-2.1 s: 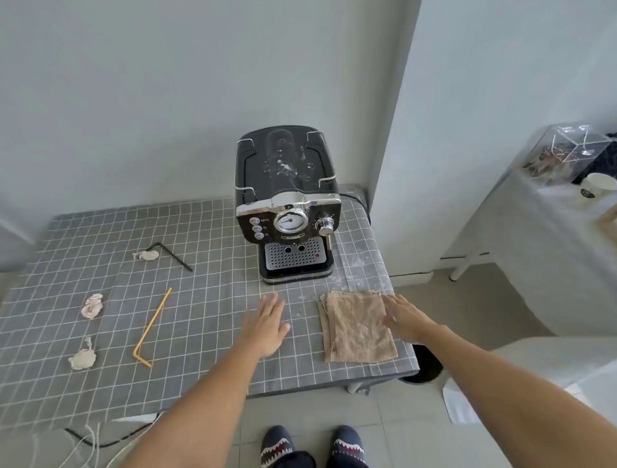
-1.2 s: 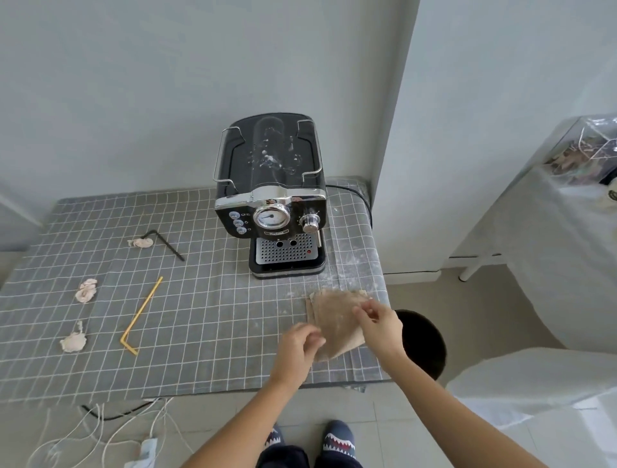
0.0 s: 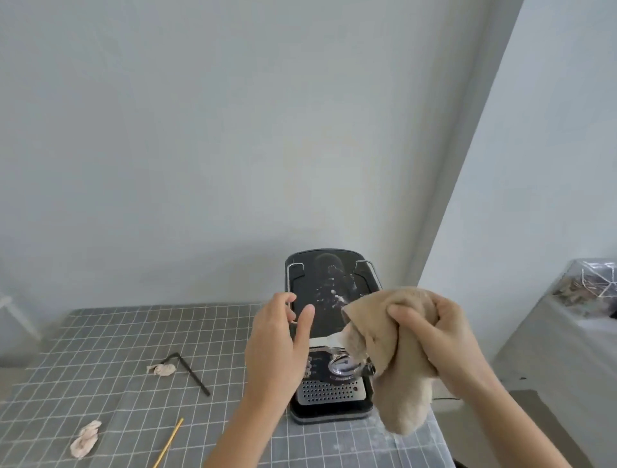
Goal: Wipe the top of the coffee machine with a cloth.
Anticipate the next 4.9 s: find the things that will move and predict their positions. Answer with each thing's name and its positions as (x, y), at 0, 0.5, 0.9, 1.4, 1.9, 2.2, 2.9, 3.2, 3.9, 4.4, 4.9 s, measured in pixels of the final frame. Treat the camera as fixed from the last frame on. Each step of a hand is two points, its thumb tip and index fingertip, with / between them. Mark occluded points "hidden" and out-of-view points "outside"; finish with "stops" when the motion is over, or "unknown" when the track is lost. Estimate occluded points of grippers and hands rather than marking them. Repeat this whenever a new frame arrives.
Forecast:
beige cloth: (397, 352) (346, 287) (349, 283) (351, 284) (349, 292) (352, 291) (356, 293) (352, 290) (351, 288) (351, 293) (358, 299)
left hand: (312, 308)/(298, 297) (313, 333)/(297, 302) (313, 332)/(296, 305) (312, 333)/(293, 306) (312, 334)/(295, 311) (313, 333)/(296, 310) (314, 334)/(299, 312) (316, 336)/(300, 313) stops
right hand: (386, 312)/(386, 306) (319, 250)/(345, 268) (306, 286)/(309, 264) (307, 280)/(310, 261) (311, 301)/(303, 283) (312, 283)/(312, 266) (320, 283)/(320, 263) (321, 289)/(311, 271) (320, 287)/(310, 271) (323, 293)/(311, 277) (332, 301)/(326, 271)

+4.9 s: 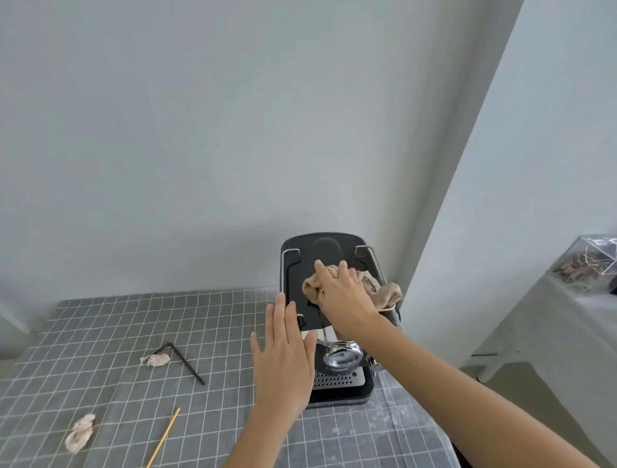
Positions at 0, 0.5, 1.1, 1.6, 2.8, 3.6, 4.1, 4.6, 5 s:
beige cloth: (355, 288) (351, 286) (342, 250) (350, 260) (334, 286) (346, 299) (374, 354) (435, 444) (428, 442)
left hand: (312, 330)/(292, 304) (312, 329)/(292, 303) (313, 326)/(295, 306) (316, 326)/(293, 303) (316, 328)/(290, 302) (317, 333)/(288, 304) (320, 330)/(290, 298) (331, 325)/(289, 297) (329, 324)/(288, 298)
right hand: (327, 291)/(320, 258) (342, 264)/(341, 268) (320, 242)/(331, 228) (328, 250)/(338, 230) (317, 284)/(320, 250) (336, 309)/(327, 276) (392, 358)/(359, 325) (431, 399)/(416, 391) (400, 444)/(395, 416)

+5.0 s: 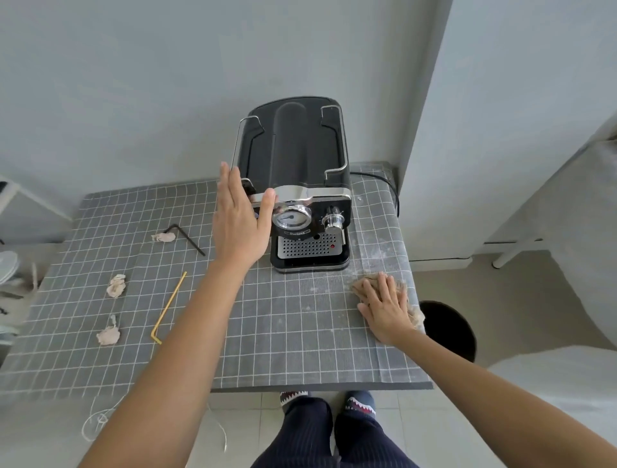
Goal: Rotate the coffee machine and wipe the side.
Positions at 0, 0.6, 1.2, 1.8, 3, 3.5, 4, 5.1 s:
beige cloth: (386, 299) (378, 301) (378, 301) (378, 301) (373, 316) (376, 323) (390, 321) (388, 290)
black espresso coffee machine: (298, 185) (297, 187) (281, 176) (297, 186) (334, 200) stops
left hand: (270, 190)/(233, 167) (237, 152)/(236, 149) (250, 115)/(252, 118) (295, 109)/(297, 118) (349, 188)/(349, 149) (350, 187)/(349, 148) (351, 188)/(348, 148) (349, 197)/(366, 160)
right hand: (364, 302)/(367, 282) (350, 122)/(346, 131) (335, 150)/(328, 164) (291, 187)/(285, 196) (402, 295)/(399, 305) (345, 331)/(357, 300) (345, 304)/(376, 304) (406, 280)/(416, 264)

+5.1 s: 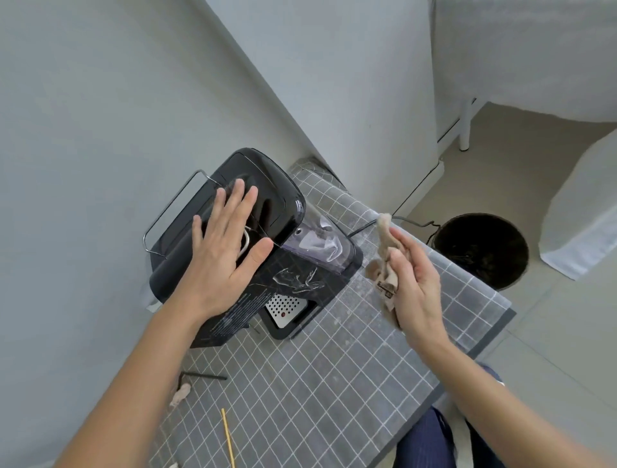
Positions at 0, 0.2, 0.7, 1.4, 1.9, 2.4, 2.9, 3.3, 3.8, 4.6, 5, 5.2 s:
beige cloth: (388, 272) (355, 230) (321, 242) (301, 267) (397, 310) (387, 294) (303, 224) (318, 239) (325, 266) (294, 276) (376, 268) (388, 287)
left hand: (267, 235)/(253, 187) (262, 232)/(263, 192) (260, 230)/(269, 196) (259, 229)/(270, 198) (259, 229)/(268, 199) (266, 233)/(275, 203) (259, 228)/(270, 198) (258, 228)/(269, 199) (260, 228)/(270, 199) (257, 226)/(268, 197) stops
right hand: (393, 251)/(387, 228) (369, 225)/(377, 194) (332, 239)/(325, 214) (325, 259)/(309, 237) (400, 286)/(400, 268) (385, 291)/(383, 290) (297, 227)/(315, 205) (315, 242)/(320, 229) (334, 252)/(332, 254) (292, 259)/(282, 272) (364, 283)/(367, 253) (357, 310)/(361, 275)

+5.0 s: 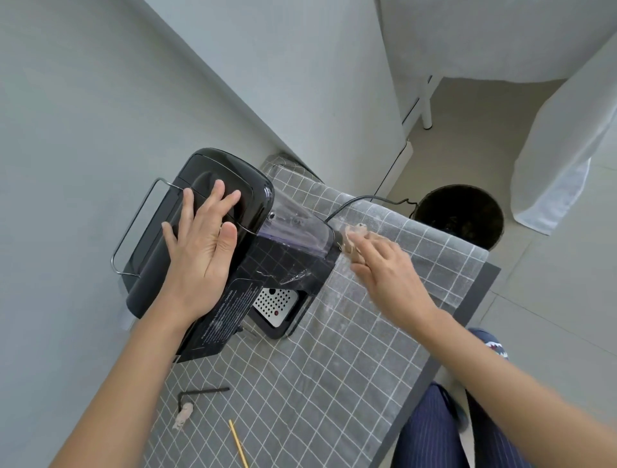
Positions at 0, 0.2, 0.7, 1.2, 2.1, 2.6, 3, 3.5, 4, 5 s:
beige cloth: (361, 246) (376, 265) (307, 259) (280, 248) (280, 212) (303, 220) (305, 279) (276, 289) (284, 296) (265, 271)
left hand: (231, 220)/(241, 192) (230, 219)/(240, 191) (225, 217)/(239, 191) (219, 218)/(238, 189) (221, 216)/(239, 187) stops
right hand: (352, 264)/(350, 234) (350, 293)/(348, 259) (313, 240)/(311, 218) (282, 245)/(300, 220) (255, 220)/(266, 187) (288, 234)/(298, 210) (323, 264)/(329, 259) (287, 260)/(293, 243) (295, 250)/(297, 251) (269, 257)/(283, 233)

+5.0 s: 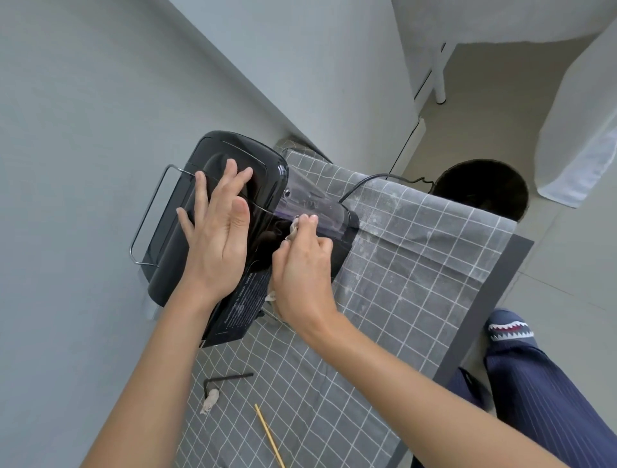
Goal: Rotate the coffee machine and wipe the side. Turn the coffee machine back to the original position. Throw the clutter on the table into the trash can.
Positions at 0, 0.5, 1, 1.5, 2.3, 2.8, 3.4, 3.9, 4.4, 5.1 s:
beige cloth: (285, 256) (314, 243) (333, 229) (310, 272) (373, 288) (380, 293) stops
black espresso coffee machine: (246, 236) (246, 236) (246, 236) (246, 236) (246, 236) (246, 236) (244, 249) (216, 252) (230, 240) (227, 241)
left hand: (238, 195)/(252, 165) (235, 196)/(252, 168) (239, 195)/(253, 167) (239, 195)/(253, 167) (229, 193)/(245, 167) (114, 205)/(135, 212) (145, 200)/(163, 207) (134, 269)/(140, 271) (154, 273)/(164, 272) (141, 298)/(134, 293)
right hand: (288, 240)/(301, 216) (322, 218)/(328, 188) (341, 215)/(342, 199) (330, 258)/(339, 256) (371, 311)/(359, 288) (273, 271)/(278, 282) (228, 237)/(226, 258) (202, 156)/(206, 169) (196, 145)/(202, 157) (141, 174)/(167, 170)

